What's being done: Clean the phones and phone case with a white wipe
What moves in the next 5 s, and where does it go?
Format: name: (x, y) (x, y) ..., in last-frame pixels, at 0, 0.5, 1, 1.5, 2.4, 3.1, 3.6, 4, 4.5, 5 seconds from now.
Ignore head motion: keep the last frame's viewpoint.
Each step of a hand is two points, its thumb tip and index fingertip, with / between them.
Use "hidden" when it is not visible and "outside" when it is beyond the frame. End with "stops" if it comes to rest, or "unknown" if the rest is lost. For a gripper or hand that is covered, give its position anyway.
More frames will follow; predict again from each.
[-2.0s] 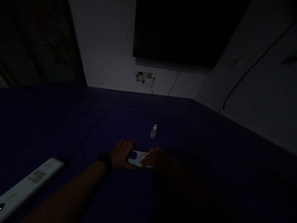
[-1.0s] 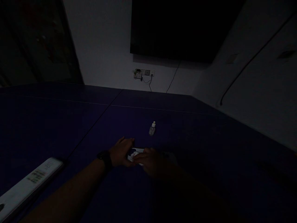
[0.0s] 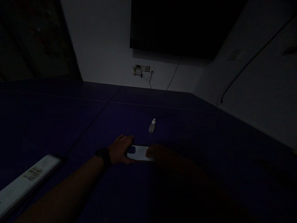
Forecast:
white wipe: (148, 155) (149, 158) hidden hidden (147, 161) (155, 161) (145, 160) (147, 160) (152, 160) (146, 159)
right hand: (151, 160)/(144, 159) (153, 161)/(145, 162) (154, 160)/(150, 163) unknown

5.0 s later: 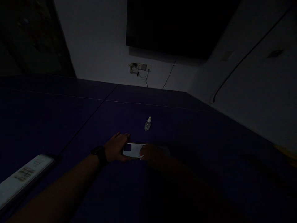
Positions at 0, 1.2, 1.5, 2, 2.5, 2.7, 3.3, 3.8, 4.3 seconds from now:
white wipe: (142, 157) (151, 142) (136, 143) (145, 140) (144, 141) (143, 141) (141, 142) (142, 141) (139, 142)
left hand: (129, 162)/(132, 138) (129, 162)/(133, 139) (129, 162)/(133, 138) (130, 161)/(131, 142) (130, 161)/(131, 144) stops
right hand: (143, 158)/(141, 158) (149, 151)/(147, 153) (138, 149)/(132, 148) (142, 150)/(136, 149) (143, 151)/(138, 151) (137, 152)/(133, 150) stops

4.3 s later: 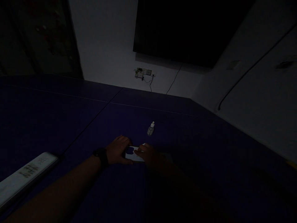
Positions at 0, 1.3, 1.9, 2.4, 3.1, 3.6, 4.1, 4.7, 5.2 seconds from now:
white wipe: (141, 147) (152, 147) (152, 146) (157, 146) (155, 145) (154, 144) stops
right hand: (141, 155)/(135, 154) (153, 156)/(146, 157) (155, 153)/(151, 153) (154, 156)/(153, 159) (154, 158)/(152, 160) (157, 154)/(148, 153) (158, 153)/(149, 152) (157, 155)/(148, 154) (157, 155)/(148, 155)

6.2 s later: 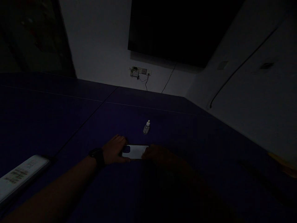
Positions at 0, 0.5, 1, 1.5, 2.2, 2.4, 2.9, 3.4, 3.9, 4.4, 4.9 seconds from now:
white wipe: (145, 150) (143, 149) (142, 147) (140, 145) (140, 149) (138, 144) (138, 144) (137, 146) (137, 146) (134, 148) (128, 148)

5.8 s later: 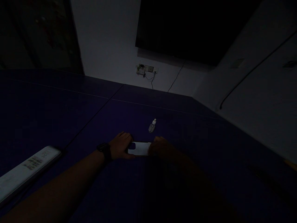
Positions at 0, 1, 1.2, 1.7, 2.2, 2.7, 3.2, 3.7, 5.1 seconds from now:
white phone case: (142, 149) (136, 147) (139, 149) (139, 155) (140, 161) stops
white wipe: hidden (149, 168) (153, 169) (149, 168) (145, 146) (144, 151) (145, 161) (143, 150) (144, 153)
left hand: (135, 159)/(133, 145) (135, 147)/(132, 126) (137, 159)/(132, 128) (139, 186)/(140, 134) (136, 190)/(143, 138) (137, 189)/(145, 138) stops
right hand: (151, 151)/(148, 154) (138, 169)/(139, 162) (142, 169)/(142, 163) (142, 178)/(140, 167) (149, 148)/(143, 147) (144, 156)/(141, 157) (144, 168)/(142, 165) (144, 154)/(142, 155) (145, 155)/(142, 157)

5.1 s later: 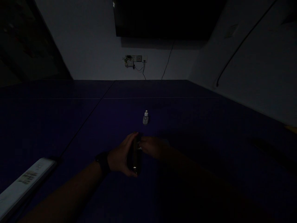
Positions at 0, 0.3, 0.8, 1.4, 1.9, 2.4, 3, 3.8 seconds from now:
white wipe: (140, 147) (140, 147) (140, 152) (142, 173) (140, 143) (141, 168) (141, 143) (141, 148)
right hand: (141, 148)/(139, 150) (142, 152)/(139, 154) (142, 154)/(140, 156) (143, 173)/(140, 173) (140, 146)/(138, 146) (143, 168)/(141, 169) (140, 144)/(138, 145) (140, 149)/(139, 151)

